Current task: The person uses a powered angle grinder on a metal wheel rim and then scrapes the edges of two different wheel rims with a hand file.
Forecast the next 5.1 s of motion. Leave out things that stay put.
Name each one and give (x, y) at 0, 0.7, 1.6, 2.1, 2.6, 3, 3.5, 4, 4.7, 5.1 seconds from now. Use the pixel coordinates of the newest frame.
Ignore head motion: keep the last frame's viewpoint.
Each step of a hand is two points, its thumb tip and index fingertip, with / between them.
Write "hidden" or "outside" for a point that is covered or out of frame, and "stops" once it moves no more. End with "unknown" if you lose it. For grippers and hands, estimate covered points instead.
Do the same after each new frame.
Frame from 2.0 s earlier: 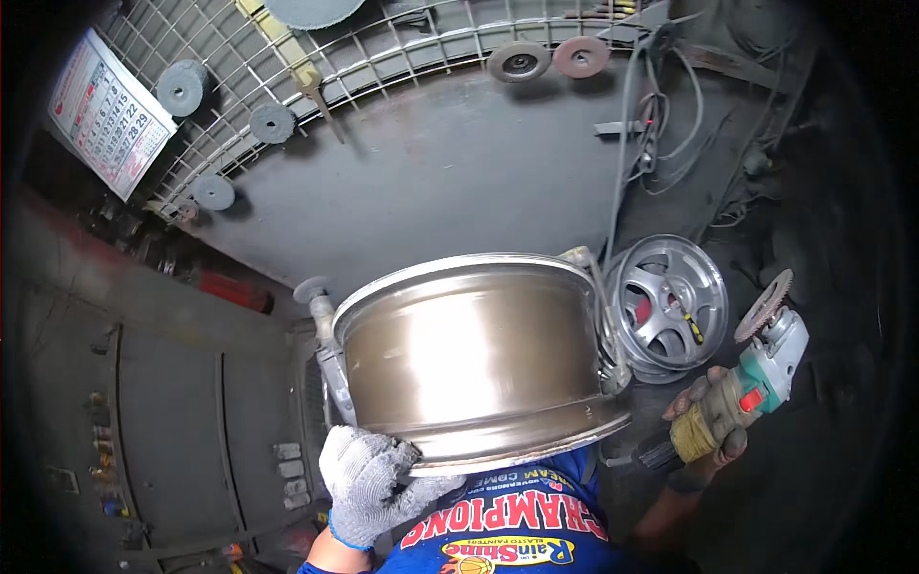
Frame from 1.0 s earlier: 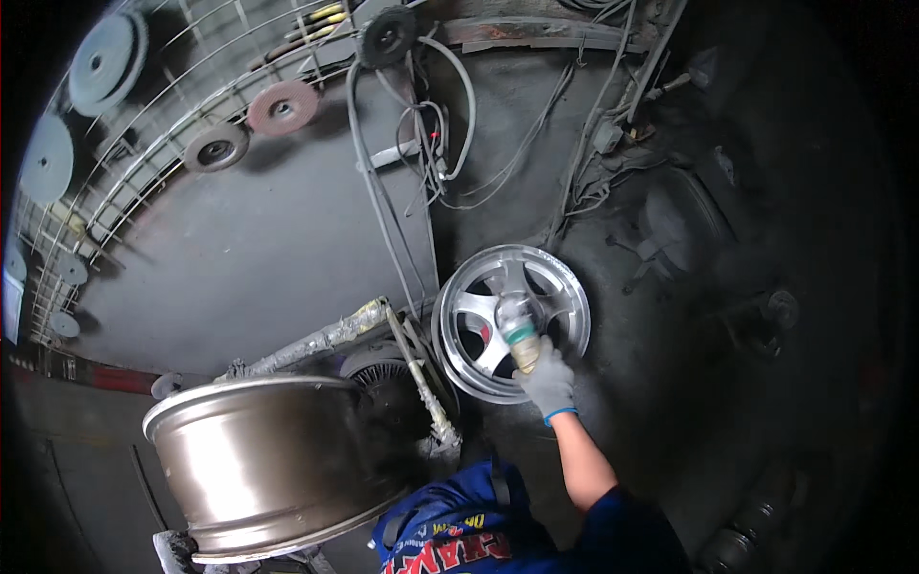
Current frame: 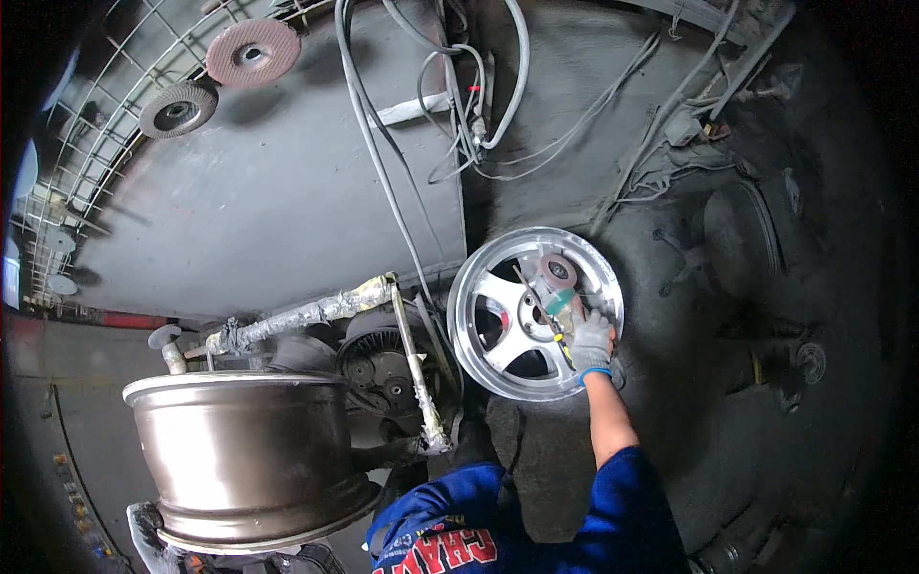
six-spoke silver wheel rim with bronze barrel: (244, 456) (250, 447) (217, 460) (227, 424) (247, 396) (251, 396) (290, 377) (216, 399) (236, 429) (237, 473)
green angle grinder with taped body: (564, 301) (560, 323) stops
hand file with yellow-black handle: (544, 313) (544, 313) (529, 347) (466, 453) (377, 403) (346, 377) (232, 275) (220, 434) (374, 568) (434, 524)
left hand: (180, 537)/(149, 508) (182, 539)/(141, 496) (193, 520)/(170, 498) (167, 353)/(171, 348) (207, 305)/(196, 292) (257, 317)/(231, 278) (245, 449)/(242, 444) (152, 360)/(160, 353) (275, 437)/(268, 397) (303, 527)/(293, 508)
right hand: (567, 339)/(575, 299) (560, 349)/(562, 321) (549, 374)/(556, 362) (484, 451)/(499, 436) (420, 423)/(434, 405) (399, 394)/(415, 371) (295, 296)/(310, 278) (336, 436)/(347, 423) (386, 544)/(387, 532) (444, 530)/(453, 527)

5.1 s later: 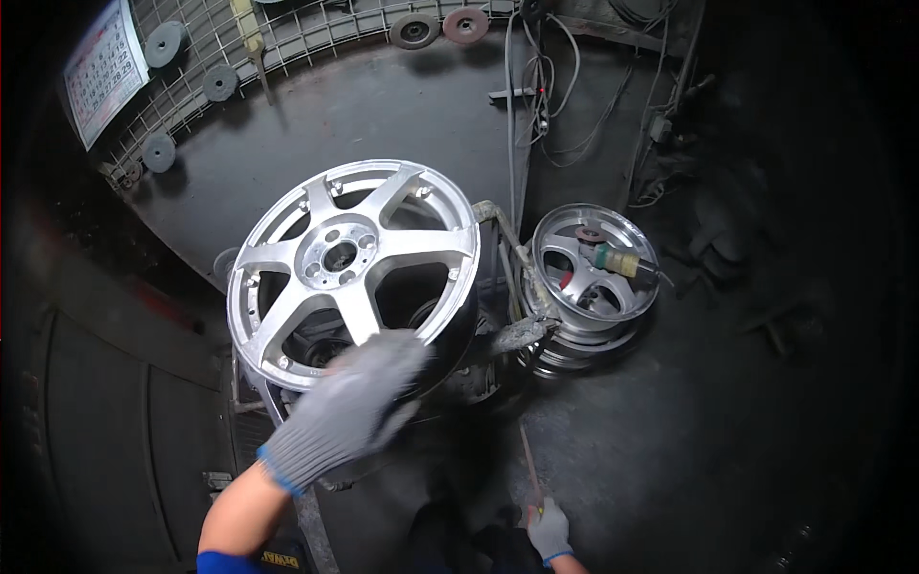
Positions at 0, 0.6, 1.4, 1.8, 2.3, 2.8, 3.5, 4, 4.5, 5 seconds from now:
six-spoke silver wheel rim with bronze barrel: (355, 277) (367, 336) (349, 305) (361, 325) (362, 331) (362, 336) (352, 329) (324, 286) (339, 267) (334, 262)
hand file with yellow-black handle: (531, 471) (527, 489) hidden hidden (528, 475) (531, 479) (524, 486) (527, 503) (583, 488) (590, 390)
left hand: (409, 396)/(411, 342) (329, 369)/(305, 362) (356, 385)/(321, 375) (330, 372)/(308, 369) (328, 368)/(307, 363) (328, 368)/(303, 361) (346, 369)/(320, 369) (364, 411)/(348, 362) (469, 350)/(459, 288) (490, 296)/(472, 238)
right hand: (531, 508)/(540, 503) (499, 499)/(509, 496) (502, 494)/(510, 494) (502, 484)/(508, 485) (500, 483)/(506, 485) (500, 486)/(505, 489) (501, 495)/(504, 499) (515, 536)/(515, 539) (565, 512)/(565, 517) (568, 431)/(568, 436)

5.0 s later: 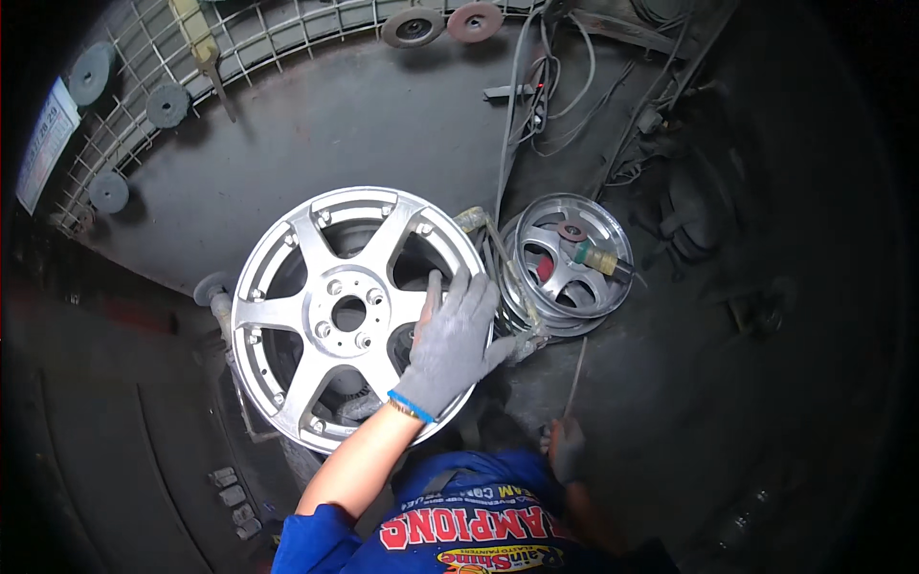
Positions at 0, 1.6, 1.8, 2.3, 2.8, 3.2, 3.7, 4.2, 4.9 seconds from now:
six-spoke silver wheel rim with bronze barrel: (356, 316) (363, 329) (363, 330) (363, 336) (366, 334) (365, 333) (360, 324) (368, 328) (374, 343)
left hand: (508, 347)/(492, 291) (503, 403)/(490, 384) (504, 407)/(490, 388) (509, 407)/(494, 396) (510, 401)/(495, 390) (507, 394)/(495, 385) (515, 382)/(494, 357) (495, 398)/(486, 385) (509, 399)/(492, 398)
right hand: (554, 421)/(553, 426) (536, 351)/(543, 336) (541, 355)/(548, 346) (537, 359)/(544, 342) (542, 361)/(542, 348) (536, 355)/(536, 348) (531, 341)/(531, 327) (553, 355)/(548, 341) (587, 351)/(578, 338)

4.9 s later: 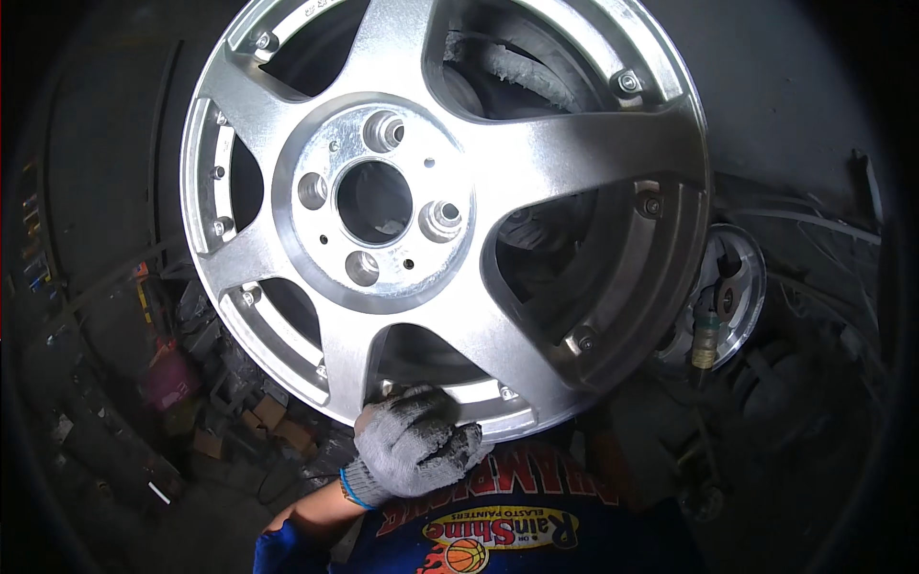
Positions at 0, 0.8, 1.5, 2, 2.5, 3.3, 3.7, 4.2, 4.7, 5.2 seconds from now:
hand file with yellow-black handle: hidden (542, 423) (536, 414) (534, 426) (534, 430) (526, 403) (516, 422) (517, 423) (555, 436) (518, 478)
left hand: (476, 443)/(461, 436) (479, 424)/(502, 395) (458, 391)/(473, 373) (455, 388)/(475, 362) (454, 386)/(475, 362) (451, 377)/(471, 348) (446, 384)/(467, 357) (449, 386)/(464, 368) (425, 360)/(453, 348) (421, 398)/(460, 386)
right hand: (594, 415)/(606, 396) (598, 499)/(608, 470) (618, 514)/(619, 486) (606, 508)/(605, 484) (599, 517)/(605, 487) (590, 510)/(601, 479) (590, 510)/(597, 476) (587, 512)/(595, 484) (568, 517)/(568, 492) (504, 550)/(525, 529)

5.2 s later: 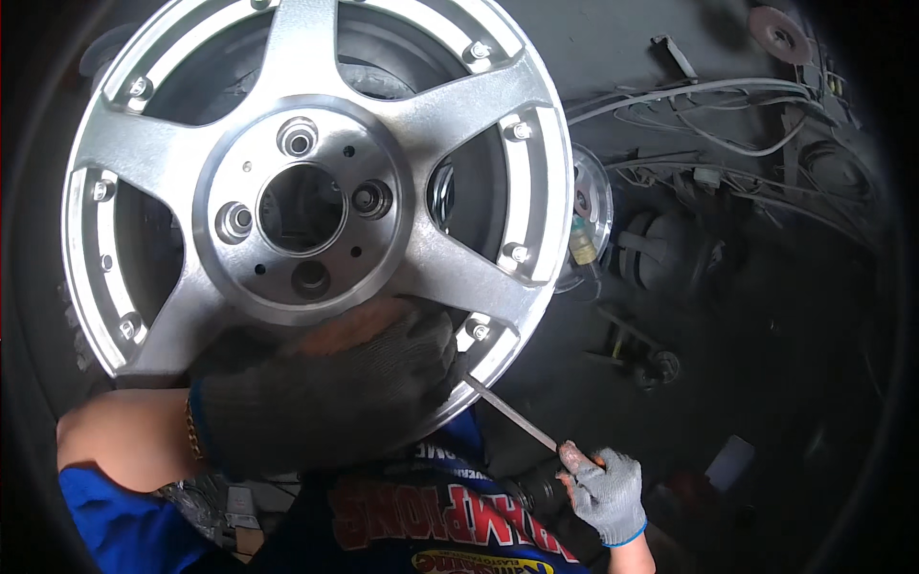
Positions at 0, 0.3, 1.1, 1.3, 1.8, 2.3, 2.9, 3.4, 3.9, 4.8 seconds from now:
six-spoke silver wheel rim with bronze barrel: (313, 212) (313, 216) (305, 216) (316, 208) (312, 204) (324, 205) (329, 200) (321, 209) (323, 207) (335, 217)
hand file with yellow-black handle: (520, 419) (522, 426) (519, 418) (526, 398) (523, 397) (495, 363) (502, 358) (507, 366) (504, 348) (635, 260)
left hand: (406, 396)/(431, 363) (412, 411)/(440, 369) (410, 426)/(444, 372) (415, 417)/(448, 361) (425, 410)/(436, 362) (447, 414)/(434, 348) (459, 420)/(428, 354) (473, 427)/(436, 363) (473, 407)/(441, 344) (496, 388)/(484, 324)
right hand: (560, 481)/(563, 449) (562, 485)/(559, 455) (564, 470)/(558, 441) (563, 458)/(558, 428) (577, 445)/(563, 418) (582, 416)/(569, 393) (589, 385)/(576, 365) (591, 366)/(580, 338) (596, 371)/(583, 344) (663, 339)/(649, 316)

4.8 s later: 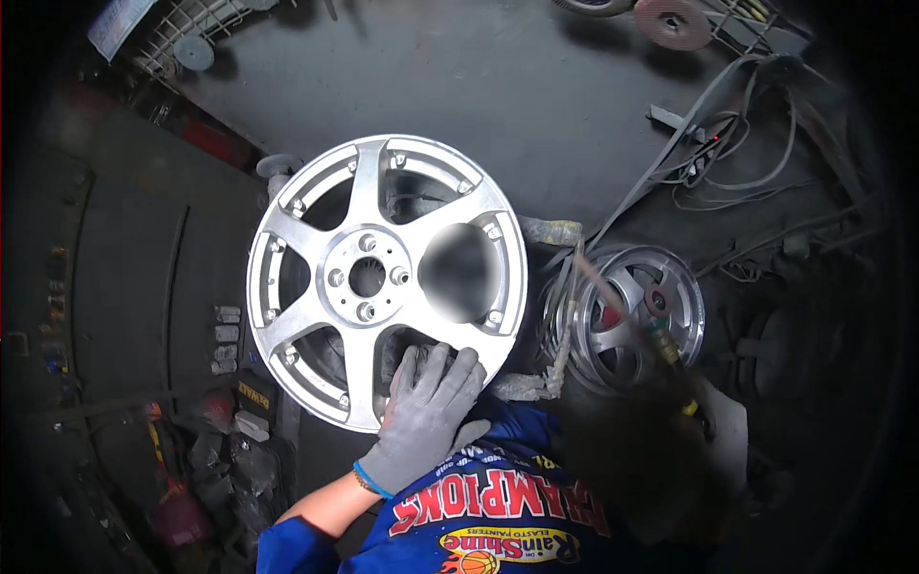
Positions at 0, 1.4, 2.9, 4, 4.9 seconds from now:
six-spoke silver wheel rim with bronze barrel: (383, 281) (385, 284) (376, 289) (383, 237) (383, 227)
hand file with yellow-black handle: (632, 327) (592, 334) (555, 359) (504, 441) (488, 428)
left hand: (488, 428)/(477, 368) (514, 315)/(518, 286) (394, 430)/(404, 398) (240, 289)/(245, 278) (235, 300)/(220, 277)
right hand: (667, 409)/(661, 387) (584, 390)/(587, 383) (520, 433)/(528, 421) (476, 444)/(479, 441) (452, 448)/(457, 446)

